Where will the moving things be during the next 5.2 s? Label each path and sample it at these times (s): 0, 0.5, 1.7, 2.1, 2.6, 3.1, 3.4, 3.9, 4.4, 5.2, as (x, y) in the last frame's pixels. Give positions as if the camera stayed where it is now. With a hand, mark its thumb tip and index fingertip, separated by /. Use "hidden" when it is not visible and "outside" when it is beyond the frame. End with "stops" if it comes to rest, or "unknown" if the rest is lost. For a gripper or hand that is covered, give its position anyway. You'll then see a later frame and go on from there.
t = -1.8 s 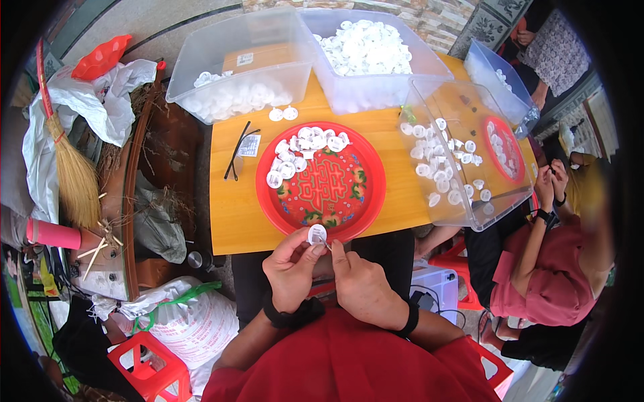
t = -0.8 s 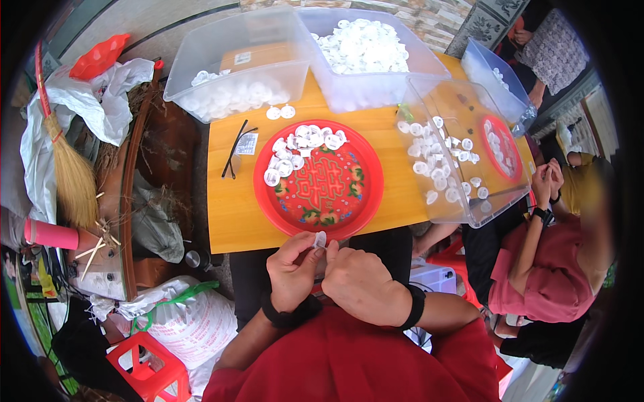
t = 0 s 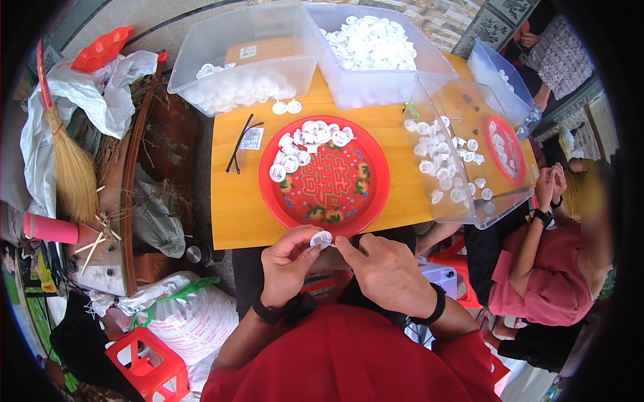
small purple-handled screwdriver: (336, 246) (334, 245) (341, 238) (332, 225) (333, 244) (332, 244) (329, 240) (342, 198) (299, 151) (327, 206)
round white plastic cap: (321, 239) (321, 237) (314, 232) (313, 233) (310, 232) (315, 236) (313, 230) (328, 213) hidden hidden
round white plastic cap: (277, 173) (277, 173) (277, 173) (277, 173) (277, 173) (277, 173) (277, 173) (277, 173) (277, 173) (314, 224)
left hand: (319, 250)/(319, 231) (319, 248)/(319, 231) (315, 241)/(313, 224) (312, 243)/(310, 224) (311, 241)/(307, 223) (315, 245)/(313, 227) (314, 240)/(310, 222) (314, 244)/(309, 219) (308, 242)/(304, 221) (306, 236)/(305, 213)
right hand: (363, 270)/(348, 239) (355, 266)/(348, 241) (349, 256)/(353, 245) (336, 242)/(335, 237) (340, 260)/(328, 237) (342, 262)/(341, 252) (340, 261)/(347, 250) (337, 200)/(345, 204) (303, 161)/(306, 154) (314, 223)/(322, 224)

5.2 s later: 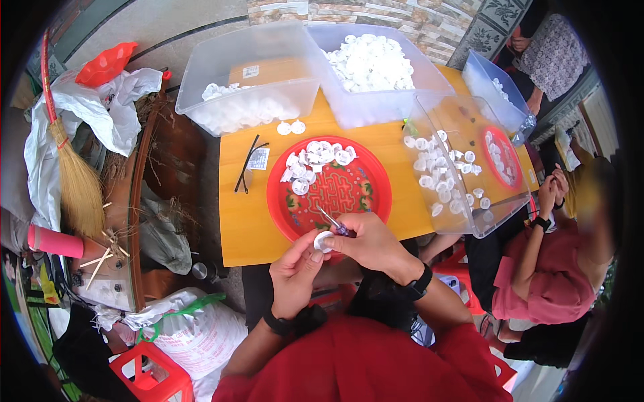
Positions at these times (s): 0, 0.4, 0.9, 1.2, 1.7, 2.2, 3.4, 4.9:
small purple-handled screwdriver: (335, 223) (356, 242) (358, 241) (356, 243) (356, 268) hidden (355, 263) (352, 261)
round white plastic cap: (324, 241) (342, 255) (344, 260) (342, 257) (338, 255) (337, 253) (335, 255) (339, 259)
left hand: (315, 252)/(314, 231) (337, 262)/(337, 242) (336, 268)/(337, 247) (335, 268)/(334, 246) (332, 265)/(334, 246) (332, 262)/(332, 243) (332, 265)/(331, 247) (337, 268)/(336, 251)
right hand: (323, 240)/(331, 241) (348, 259)/(344, 255) (351, 260)/(352, 262) (349, 262)/(347, 260) (364, 281)/(357, 259) unknown

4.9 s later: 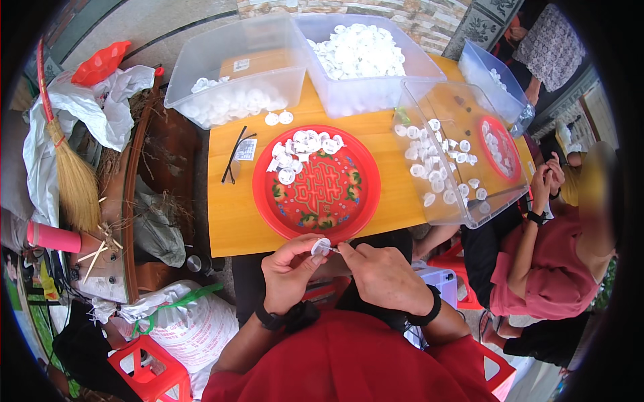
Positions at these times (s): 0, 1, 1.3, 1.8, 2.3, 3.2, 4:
round white plastic cap: (321, 248) (319, 244) (320, 248) (316, 238) (318, 236) (314, 236) (310, 241)
left hand: (321, 258)/(319, 241) (318, 255)/(316, 236) (318, 259)/(319, 241) (317, 249)/(312, 230) (319, 248)/(313, 231) (316, 248)/(312, 235) (309, 250)/(308, 232)
right hand: (360, 272)/(350, 248) (347, 266)/(348, 254) (354, 261)/(348, 254) (344, 265)/(334, 253) (339, 268)/(329, 244) (337, 276)/(336, 244) (357, 266)/(346, 236)

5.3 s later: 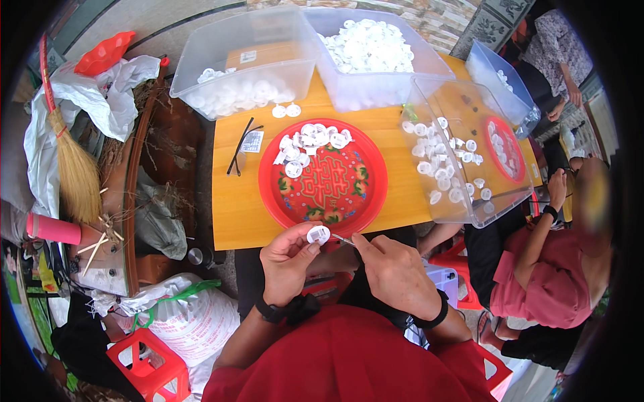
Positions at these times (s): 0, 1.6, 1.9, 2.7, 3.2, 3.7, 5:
small purple-handled screwdriver: (346, 240) (334, 243) (332, 242) (360, 111) (309, 150) (319, 243) (355, 249)
round white plastic cap: (311, 150) (311, 150) (311, 150) (311, 150) (317, 184) (323, 222) (325, 240)
left hand: (319, 246)/(314, 225) (315, 244)/(313, 227) (318, 245)/(317, 226) (306, 241)/(302, 219) (307, 242)/(305, 223) (311, 232)/(319, 214) (320, 247)/(322, 229)
right hand: (373, 265)/(363, 234) (356, 266)/(350, 241) (347, 262)/(350, 251) (353, 119)/(363, 116) (324, 153)/(324, 156) (335, 243)/(327, 226) (358, 261)/(354, 236)

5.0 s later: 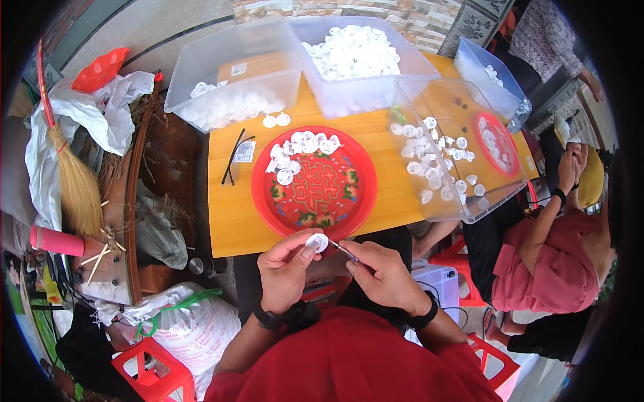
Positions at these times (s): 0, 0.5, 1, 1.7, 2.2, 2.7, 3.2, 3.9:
small purple-handled screwdriver: (346, 251) (342, 258) (341, 258) (339, 252) (339, 248) (338, 247) (336, 247) (330, 247)
right hand: (351, 263)/(344, 238) (350, 270)/(340, 248) (350, 269)/(338, 236) (350, 264)/(329, 236) (355, 265)/(343, 239) stops

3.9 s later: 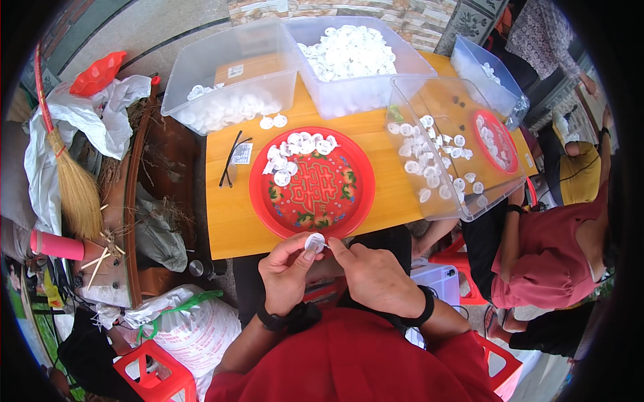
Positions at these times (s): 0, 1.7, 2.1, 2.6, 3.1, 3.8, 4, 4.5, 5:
left hand: (312, 253)/(311, 237) (314, 251)/(310, 237) (317, 251)/(316, 241) (310, 254)/(308, 236) (310, 254)/(309, 239) (307, 251)/(303, 232) (305, 250)/(300, 231) (306, 252)/(301, 235) (305, 252)/(302, 237)
right hand: (350, 271)/(339, 239) (344, 275)/(334, 241) (344, 271)/(334, 241) (355, 273)/(337, 246) (345, 270)/(332, 247) (359, 263)/(345, 230) (355, 274)/(340, 243) (344, 272)/(333, 241) (333, 271)/(332, 247)

